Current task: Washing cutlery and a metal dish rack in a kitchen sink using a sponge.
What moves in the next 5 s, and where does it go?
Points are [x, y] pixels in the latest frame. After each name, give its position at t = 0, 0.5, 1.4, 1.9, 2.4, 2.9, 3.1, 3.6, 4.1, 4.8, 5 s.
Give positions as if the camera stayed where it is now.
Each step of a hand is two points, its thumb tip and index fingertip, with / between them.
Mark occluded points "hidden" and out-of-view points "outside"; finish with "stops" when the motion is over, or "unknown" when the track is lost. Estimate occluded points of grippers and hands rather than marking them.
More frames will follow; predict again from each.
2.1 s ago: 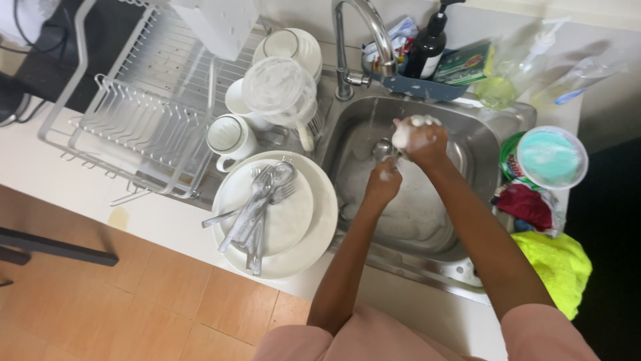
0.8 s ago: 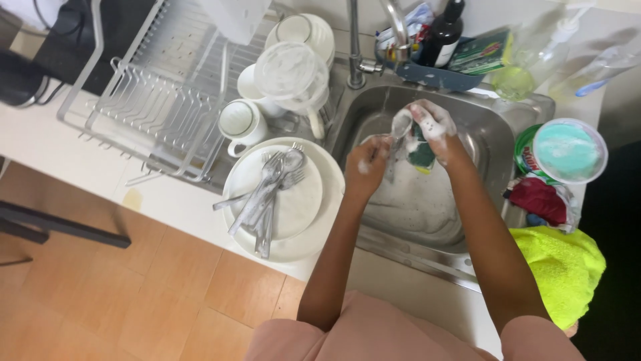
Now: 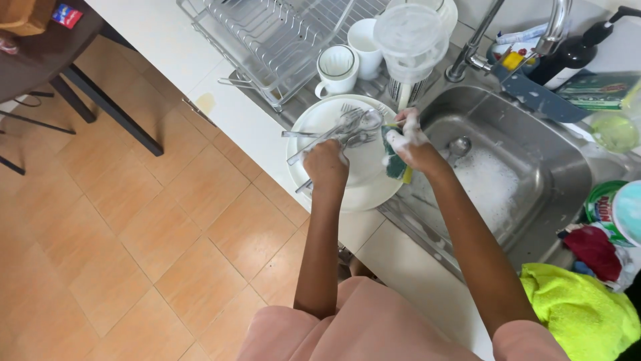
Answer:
yellow and green sponge: [396, 155] [460, 154] [524, 167] [516, 142] [508, 134] [505, 131] [532, 119] [548, 131] [515, 147] [540, 164] [513, 150]
metal spoon: [340, 148] [339, 170] stops
metal spoon: hidden hidden [466, 156] [467, 150] [470, 156] [455, 181] [461, 187] [462, 173] [485, 161] [473, 159] [465, 155]
left hand: [335, 155]/[340, 151] [418, 154]/[419, 149] [478, 119]/[472, 116] [484, 109]/[494, 115] [480, 126]/[477, 136] [485, 135]/[492, 146] [483, 147]/[490, 158] [486, 151]/[489, 139] [492, 166]/[498, 163] [480, 155]/[481, 148] [469, 135]/[473, 151]
right hand: [388, 135]/[397, 118] [464, 146]/[474, 132] [544, 160]/[552, 150] [513, 137]/[544, 123] [513, 134]/[517, 113] [506, 112]/[505, 107] [555, 101]/[558, 101] [575, 116]/[572, 116] [510, 127]/[513, 138] [547, 149]/[535, 131] [503, 130]/[508, 124]

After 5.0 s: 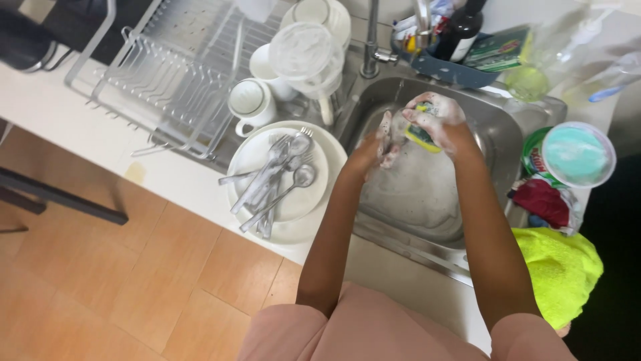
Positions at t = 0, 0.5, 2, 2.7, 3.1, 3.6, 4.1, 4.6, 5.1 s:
yellow and green sponge: [423, 128] [338, 149] [449, 170] [513, 151] [622, 151] [577, 146] [533, 113] [417, 99] [401, 88]
metal spoon: [389, 143] [287, 165] [270, 180] stops
metal spoon: hidden hidden [389, 149] [477, 147] [524, 149] [517, 137] [480, 127] [409, 120] [398, 114]
left hand: [385, 124]/[395, 136] [271, 177]/[271, 174] [387, 158]/[383, 154] [493, 146]/[489, 140] [542, 155]/[537, 145] [543, 148]/[533, 138] [488, 126]/[492, 118] [408, 126]/[407, 122] [398, 120]/[399, 120]
right hand: [408, 113]/[411, 106] [318, 138]/[325, 134] [445, 151]/[455, 148] [524, 135]/[536, 131] [626, 141]/outside [581, 142]/[581, 140] [554, 99]/[558, 92] [440, 63]/[427, 77] [406, 61]/[415, 61]

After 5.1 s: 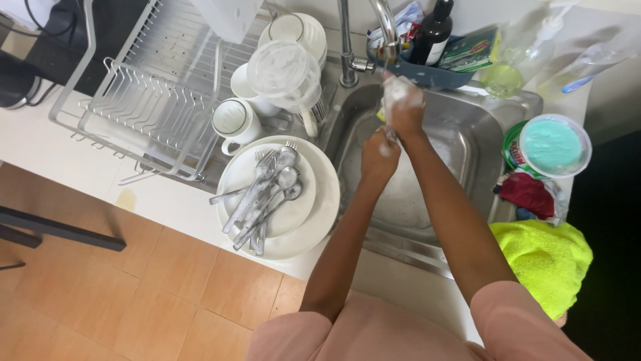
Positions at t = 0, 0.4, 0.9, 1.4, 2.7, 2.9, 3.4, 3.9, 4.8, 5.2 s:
yellow and green sponge: [389, 105] [379, 100] [390, 106] [368, 111] [304, 172] [299, 173] [394, 149] [439, 168] [399, 124] [412, 130]
metal spoon: [389, 130] [362, 128] [373, 130] [364, 132] [265, 199] [263, 207] [259, 213] [259, 213] hidden hidden
metal spoon: hidden hidden hidden hidden hidden hidden hidden [381, 163] [392, 154] [387, 151]
left hand: [389, 138]/[390, 137] [361, 139]/[363, 137] [372, 139]/[376, 132] [377, 141]/[382, 139] [271, 198]/[267, 197] [266, 203]/[261, 202] [342, 166]/[341, 169] [383, 172]/[379, 170] [394, 165]/[392, 160] [389, 157]/[394, 158]
right hand: [391, 79]/[400, 78] [402, 83]/[386, 91] [383, 85]/[396, 71] [356, 108]/[365, 102] [285, 176]/[294, 167] [284, 179]/[292, 167] [397, 132]/[401, 127] [451, 150]/[444, 152] [415, 106]/[397, 105] [436, 105]/[423, 115]

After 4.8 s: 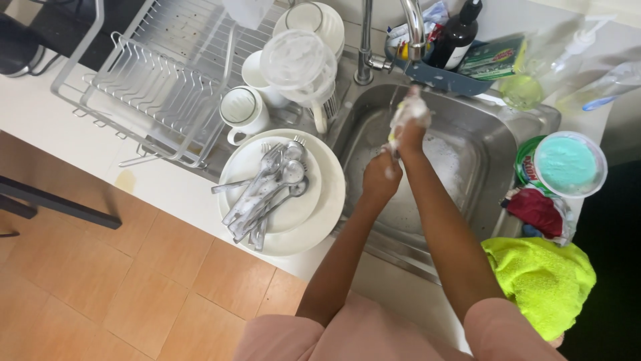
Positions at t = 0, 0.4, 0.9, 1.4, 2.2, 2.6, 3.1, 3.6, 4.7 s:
yellow and green sponge: [403, 118] [415, 126] [429, 130] [398, 136] [395, 149] [324, 172] [329, 180] [430, 162] [422, 132]
metal spoon: [393, 148] [388, 145] [392, 154] [389, 156] [364, 148] [277, 173] [268, 182] hidden hidden
metal spoon: hidden hidden hidden hidden hidden hidden hidden [383, 161] [406, 165]
left hand: [394, 160]/[392, 154] [390, 150]/[395, 151] [398, 154]/[402, 155] [398, 163]/[404, 160] [371, 142]/[373, 151] [282, 170]/[274, 165] [278, 187]/[275, 178] [382, 172]/[379, 169] [405, 175]/[405, 169]
right hand: [420, 101]/[403, 99] [441, 102]/[427, 111] [461, 103]/[437, 107] [438, 92]/[425, 105] [400, 125]/[405, 122] [305, 160]/[303, 139] [311, 161]/[309, 162] [442, 131]/[432, 137] [406, 121]/[409, 124]

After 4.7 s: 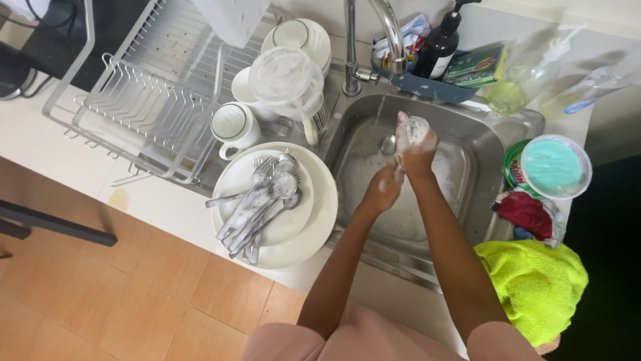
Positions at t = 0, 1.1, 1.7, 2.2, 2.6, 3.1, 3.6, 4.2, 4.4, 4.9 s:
yellow and green sponge: [414, 132] [425, 131] [401, 140] [437, 149] [366, 172] [303, 197] [374, 178] [434, 187] [428, 179] [381, 127]
metal spoon: [400, 165] [403, 154] [387, 163] [398, 167] [314, 175] [255, 211] hidden hidden hidden hidden
metal spoon: hidden hidden hidden hidden hidden hidden hidden [378, 161] [380, 157] [360, 154]
left hand: [399, 176]/[399, 169] [405, 164]/[404, 161] [392, 170]/[394, 167] [402, 169]/[402, 158] [322, 174]/[325, 166] [262, 212]/[260, 204] [328, 192]/[326, 174] [378, 176]/[374, 172] [380, 169]/[373, 161] [364, 146]/[364, 136]
right hand: [397, 122]/[400, 125] [477, 111]/[446, 115] [469, 112]/[443, 119] [429, 129]/[421, 132] [347, 159]/[347, 149] [284, 199]/[284, 183] [374, 173]/[361, 155] [443, 173]/[443, 170] [436, 165]/[436, 162] [401, 104]/[380, 109]

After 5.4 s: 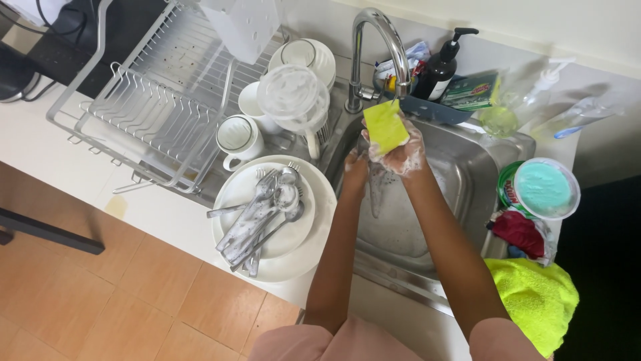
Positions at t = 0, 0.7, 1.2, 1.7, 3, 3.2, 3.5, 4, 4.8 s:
yellow and green sponge: [386, 126] [385, 148] [412, 153] [422, 165] [436, 144] [422, 153] [439, 143] [426, 155] [342, 171]
metal spoon: [369, 170] [370, 168] [383, 164] [393, 167] [404, 164] [397, 164] [414, 172] [394, 163] [278, 196]
left hand: [366, 153]/[369, 144] [372, 160]/[367, 149] [387, 171]/[391, 164] [396, 176]/[397, 172] [399, 163]/[398, 177] [404, 170]/[406, 165] [411, 182]/[418, 175] [393, 170]/[399, 167] [294, 203]/[283, 194]
right hand: [406, 113]/[380, 111] [386, 167]/[381, 151] [408, 169]/[398, 155] [405, 176]/[399, 163] [438, 144]/[438, 131] [422, 143]/[427, 136] [418, 141]/[426, 137] [424, 135]/[432, 147] [350, 141]/[341, 151]

